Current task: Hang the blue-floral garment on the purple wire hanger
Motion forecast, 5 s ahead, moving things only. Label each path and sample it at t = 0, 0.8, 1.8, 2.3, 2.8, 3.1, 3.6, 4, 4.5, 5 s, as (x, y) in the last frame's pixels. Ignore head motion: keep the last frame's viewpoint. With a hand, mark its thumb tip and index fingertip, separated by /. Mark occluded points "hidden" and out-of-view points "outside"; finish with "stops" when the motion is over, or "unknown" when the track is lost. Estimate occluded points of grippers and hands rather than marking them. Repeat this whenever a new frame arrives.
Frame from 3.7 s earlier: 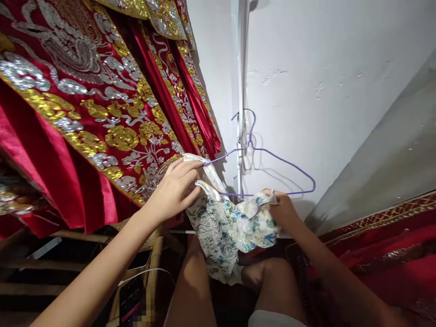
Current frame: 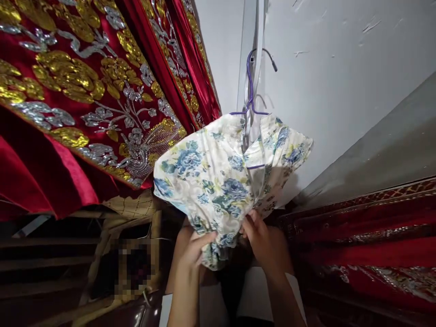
blue-floral white garment: (228, 180) (245, 169) (244, 185) (253, 182) (263, 217) (252, 234) (233, 200) (237, 202) (271, 193) (254, 190)
purple wire hanger: (247, 136) (247, 129) (247, 129) (247, 129) (247, 129) (247, 129) (247, 129) (264, 135) (254, 130) (251, 124)
right hand: (241, 218)/(244, 226) (246, 221)/(251, 238) (246, 159)/(247, 173) (250, 211)/(256, 228) (267, 194)/(247, 212) (259, 198)/(255, 197) (276, 170)/(265, 165) (274, 180)/(265, 159) (317, 143)/(311, 155) (355, 138)/(298, 142)

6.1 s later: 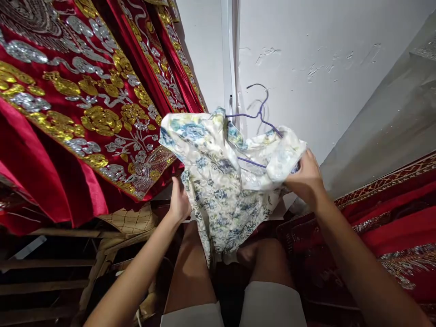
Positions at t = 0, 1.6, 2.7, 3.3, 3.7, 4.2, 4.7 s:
blue-floral white garment: (228, 182) (237, 183) (230, 178) (248, 222) (242, 224) (225, 199) (231, 203)
purple wire hanger: (253, 138) (237, 147) stops
left hand: (177, 178)/(199, 175) (234, 222)/(232, 217) (164, 168)/(165, 167) (245, 199)/(248, 204) (228, 221)/(223, 231) (182, 181)/(182, 184) (187, 184)/(176, 191)
right hand: (275, 170)/(281, 155) (239, 199)/(237, 207) (238, 205)/(238, 215) (257, 199)/(243, 212) (248, 190)/(244, 186) (259, 170)/(256, 171) (264, 178)/(259, 174)

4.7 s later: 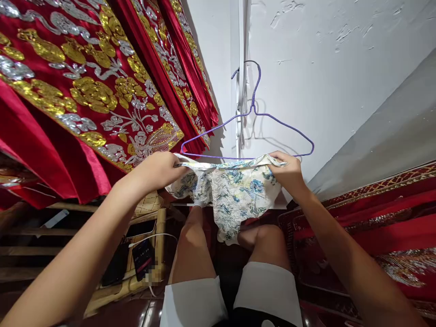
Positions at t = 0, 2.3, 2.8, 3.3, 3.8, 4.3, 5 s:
blue-floral white garment: (233, 191) (212, 236) (207, 181) (224, 178) (236, 172) (238, 173) (231, 166)
purple wire hanger: (251, 134) hidden hidden (232, 130) stops
right hand: (270, 166)/(264, 163) (251, 252)/(221, 185) (260, 237)/(238, 234) (239, 210)/(239, 221) (233, 219)/(231, 227) (243, 131)/(240, 143) (238, 184)/(240, 195)

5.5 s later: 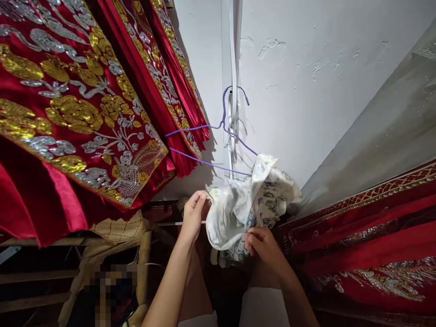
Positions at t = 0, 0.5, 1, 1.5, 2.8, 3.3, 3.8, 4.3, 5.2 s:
blue-floral white garment: (249, 207) (244, 248) (226, 217) (231, 217) (237, 200) (232, 215) (157, 256) (220, 182) (217, 193)
purple wire hanger: (221, 148) (221, 148) (221, 148) (221, 148) (229, 147) (190, 169) (186, 191) (257, 138) (234, 150)
left hand: (207, 195)/(208, 200) (233, 224)/(234, 229) (176, 218)/(183, 219) (183, 187)/(186, 190) (189, 153)/(188, 162) (181, 156)/(176, 172) unknown
right hand: (243, 230)/(248, 246) (237, 237)/(238, 235) (249, 173)/(243, 172) (264, 187)/(261, 185) (311, 159)/(291, 156) (270, 224)/(248, 212) (222, 219)/(224, 175) (273, 171)/(286, 135) (234, 231)/(239, 242)

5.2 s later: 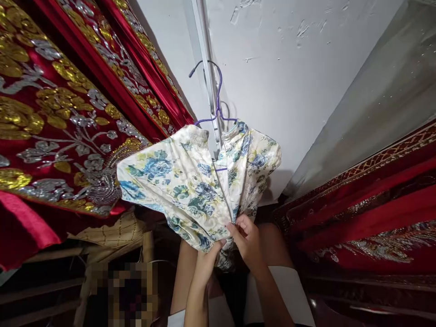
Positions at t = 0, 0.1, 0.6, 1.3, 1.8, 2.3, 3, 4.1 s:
blue-floral white garment: (208, 186) (208, 186) (217, 177) (221, 183) (222, 185) (224, 190) (233, 256) (228, 208)
purple wire hanger: (218, 138) (218, 138) (218, 138) (218, 138) (218, 138) (218, 138) (218, 138) (232, 143)
left hand: (222, 238)/(218, 225) (223, 238)/(219, 226) (227, 230)/(224, 223) (240, 229)/(242, 231) (203, 144)/(205, 148) (170, 204)/(173, 206) (234, 224)/(231, 194) (170, 163)/(174, 166)
right hand: (228, 222)/(235, 231) (233, 223)/(237, 235) (233, 223)/(241, 240) (233, 133)/(232, 153) (224, 165)/(226, 181) (231, 222)/(235, 242) (225, 225)/(236, 232) (258, 172)/(254, 173)

